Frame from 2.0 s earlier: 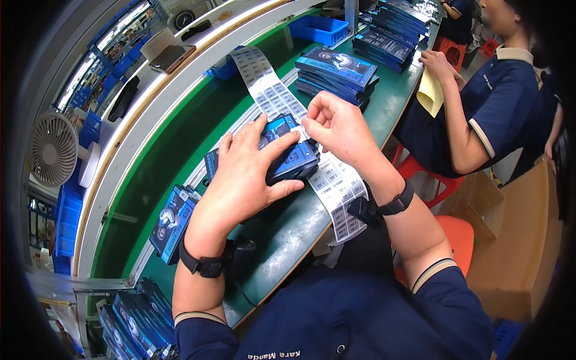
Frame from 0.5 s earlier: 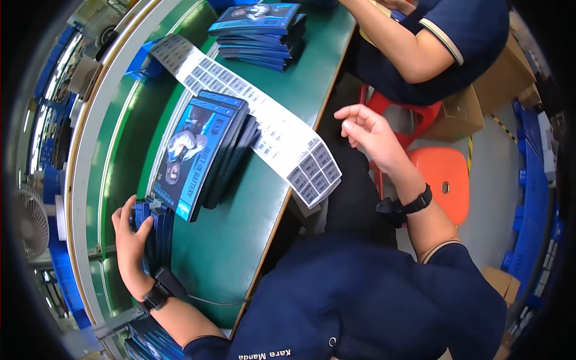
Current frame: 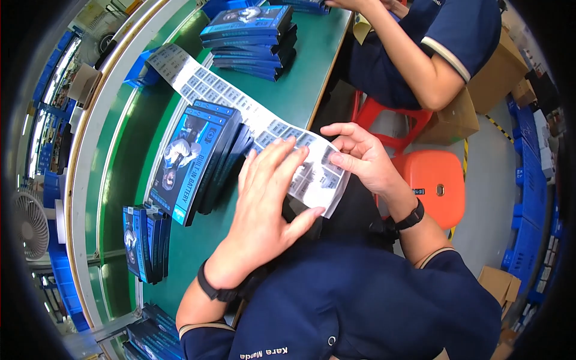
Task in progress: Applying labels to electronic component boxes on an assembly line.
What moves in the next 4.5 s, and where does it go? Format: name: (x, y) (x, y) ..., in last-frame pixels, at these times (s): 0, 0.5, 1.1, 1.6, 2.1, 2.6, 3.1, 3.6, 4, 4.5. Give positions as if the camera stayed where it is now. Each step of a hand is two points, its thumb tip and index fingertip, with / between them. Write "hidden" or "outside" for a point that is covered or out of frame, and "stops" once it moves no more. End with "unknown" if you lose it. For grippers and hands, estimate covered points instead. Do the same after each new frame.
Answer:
long white label strip: (256, 121) (252, 111) (256, 114) (254, 115) (256, 118) (258, 118) (265, 118) (264, 130) (267, 129) (263, 124)
small silver label: hidden hidden hidden hidden (321, 152) (301, 144) (302, 113) (241, 115) (254, 109) (274, 118)
small silver label: hidden hidden hidden hidden hidden hidden hidden hidden (292, 151) (287, 117)
left hand: (313, 209)/(303, 151) (317, 159)/(314, 131) (303, 150)/(298, 149) (303, 144)/(300, 150) (303, 141)/(301, 147) (299, 144)/(298, 146) (301, 142)/(301, 153) (304, 152)/(298, 157) (306, 151)/(297, 156) (303, 145)/(298, 159)
right hand: (331, 158)/(321, 128) (325, 140)/(310, 118) (318, 139)/(317, 129) (324, 141)/(320, 128) (325, 142)/(325, 137) (312, 141)/(297, 117) (320, 123)/(307, 86) (296, 147)/(258, 119) (302, 139)/(270, 110) (303, 139)/(277, 107)

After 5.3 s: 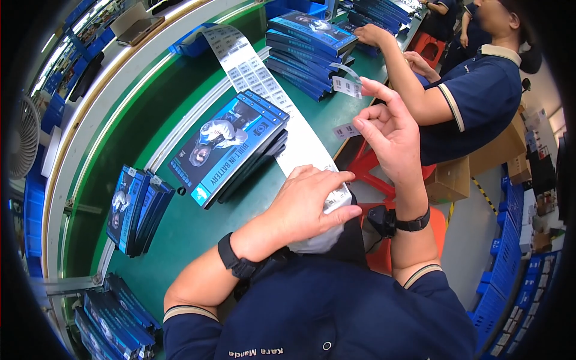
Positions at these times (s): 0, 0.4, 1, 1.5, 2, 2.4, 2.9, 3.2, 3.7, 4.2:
blue battery box: (222, 147) (222, 147) (229, 132) (224, 133) (220, 136) (250, 145) (117, 150) (132, 191) (119, 200) (119, 200)
small silver label: (345, 70) (300, 56) (255, 64) (253, 69) (276, 47) (289, 34) (274, 35) (270, 48) (266, 56) (274, 63)
small silver label: (347, 87) (303, 74) (264, 78) (260, 80) (273, 75) (244, 75) (263, 97) (273, 105) (269, 105) (269, 112)
small silver label: (347, 130) (309, 113) (267, 115) (264, 116) (268, 121) (275, 134) (118, 129) (123, 145) (131, 166) (131, 166)
left hand: (351, 212)/(349, 179) (250, 168)/(248, 107) (255, 162)/(237, 115) (256, 164)/(244, 113) (251, 178)/(256, 133) (290, 199)/(284, 152) (143, 173)/(135, 122) (147, 200)/(140, 165) (225, 148)/(228, 104) (254, 162)/(266, 123)
right hand: (356, 123)/(360, 83) (313, 103)/(315, 62) (275, 102)/(272, 67) (273, 104)/(268, 71) (280, 97)/(296, 59) (280, 111)/(299, 57) (269, 98)/(285, 50) (277, 95)/(283, 57) (271, 94)/(278, 65) (279, 101)/(287, 69)

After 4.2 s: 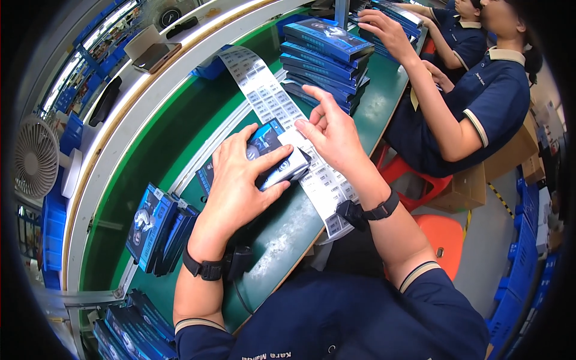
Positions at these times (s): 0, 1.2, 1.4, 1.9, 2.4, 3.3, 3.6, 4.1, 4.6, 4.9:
long white label strip: (315, 171) (315, 171) (315, 171) (315, 171) (315, 171) (315, 171) (315, 171) (319, 167) (322, 157) (320, 156)
blue battery box: (259, 162) (146, 198) (149, 215) (144, 223) (144, 223) (144, 223) hidden hidden hidden hidden
blue battery box: hidden (266, 166) (266, 166) (266, 166) (273, 174) (265, 206) (137, 201) (139, 220) stops
small silver label: (292, 88) (292, 131) (288, 138) (286, 138) (296, 150) (266, 192) (212, 188) (153, 183) stops
left hand: (278, 187)/(289, 150) (165, 204)/(154, 174) (170, 212)/(157, 179) (266, 184)/(266, 141) (284, 198)/(291, 162) (269, 230)/(260, 174) (147, 208)/(140, 164) (300, 232)/(315, 188) (331, 213)/(330, 194) (327, 204)/(325, 195)
right hand: (299, 126)/(306, 93) (297, 123)/(304, 122) (293, 128)/(298, 127) (289, 129)/(295, 128) (302, 127)/(304, 113) (307, 199)/(291, 160) (381, 174)/(371, 164) (355, 211)/(355, 192) (356, 202)/(351, 187) (351, 198)/(347, 188)

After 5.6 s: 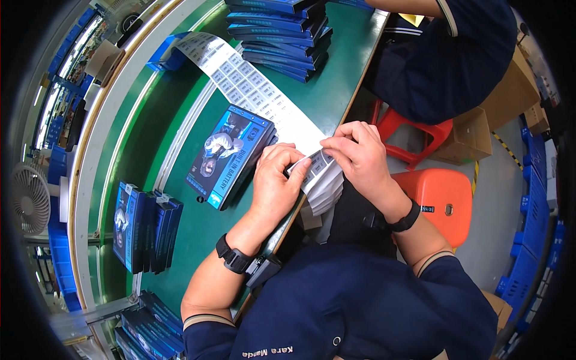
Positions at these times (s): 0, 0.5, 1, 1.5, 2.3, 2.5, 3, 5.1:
small silver label: hidden (332, 166) (331, 168) (332, 168) (316, 140) (311, 132) (314, 146) (309, 148)
right hand: (329, 152)/(327, 142) (335, 156)/(332, 148) (340, 160)/(333, 153) (339, 161)/(334, 155) (330, 160)/(327, 122) (327, 159)/(319, 132) (328, 162)/(327, 147) (326, 169)/(323, 153)

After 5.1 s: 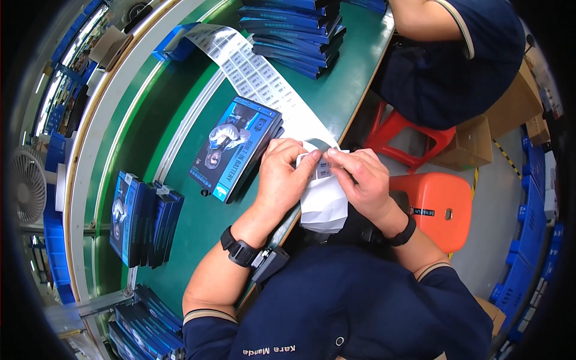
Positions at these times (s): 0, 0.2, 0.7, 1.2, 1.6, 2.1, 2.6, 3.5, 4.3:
long white label strip: (290, 110) (289, 111) (290, 109) (289, 110) (289, 111) (290, 112) (290, 112) (288, 113) (280, 119)
small silver label: (318, 144) (318, 139) (318, 141) (320, 145) (321, 149) (324, 149) (324, 147) (354, 119) (342, 126)
small silver label: hidden hidden hidden hidden hidden hidden (326, 175) (349, 150) (346, 152)
left hand: (318, 155)/(308, 159) (317, 155)/(307, 159) (319, 156)/(308, 161) (318, 156)/(308, 161) (316, 156)/(307, 161) (316, 156)/(309, 161) (318, 156)/(308, 160) (318, 161)/(316, 162) (292, 155)/(295, 146)
right hand: (334, 166)/(333, 150) (333, 165)/(333, 148) (331, 163)/(331, 146) (334, 166)/(333, 153) (335, 169)/(335, 157) (339, 174)/(335, 163) (335, 171)/(336, 155) (360, 148)/(363, 124) (350, 156)/(353, 131)

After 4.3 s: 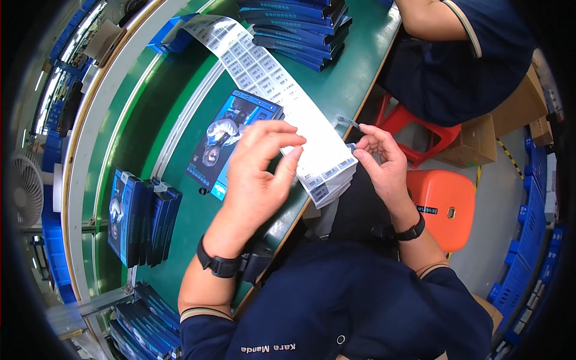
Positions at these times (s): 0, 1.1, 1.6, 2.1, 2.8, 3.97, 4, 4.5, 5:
long white label strip: (292, 108) (292, 108) (292, 128) (300, 119) (286, 115) (242, 99) stops
blue battery box: (227, 139) (248, 185) (239, 186) (239, 186) (239, 186) (237, 179) (237, 179) (241, 181) (240, 184)
small silver label: (348, 121) (327, 85) (350, 104) (375, 108) (380, 115) (298, 102) (296, 100) (263, 106) (253, 107)
small silver label: (351, 148) (340, 138) (360, 145) (378, 145) (380, 146) (305, 162) (304, 161) (283, 152) (277, 151)
left hand: (296, 152)/(299, 142) (233, 177)/(224, 165) (345, 223)/(352, 177) (338, 211)/(348, 179) (334, 163)/(337, 160) (266, 200)/(253, 144) (264, 202)/(251, 147) (276, 202)/(255, 160) (276, 201)/(254, 159)
right hand: (355, 152)/(360, 126) (343, 131)/(344, 89) (362, 142)/(365, 109) (383, 137)/(387, 114) (386, 137)/(393, 116) (314, 154)/(315, 105) (314, 151)/(315, 103) (289, 139)/(279, 102) (283, 139)/(267, 106)

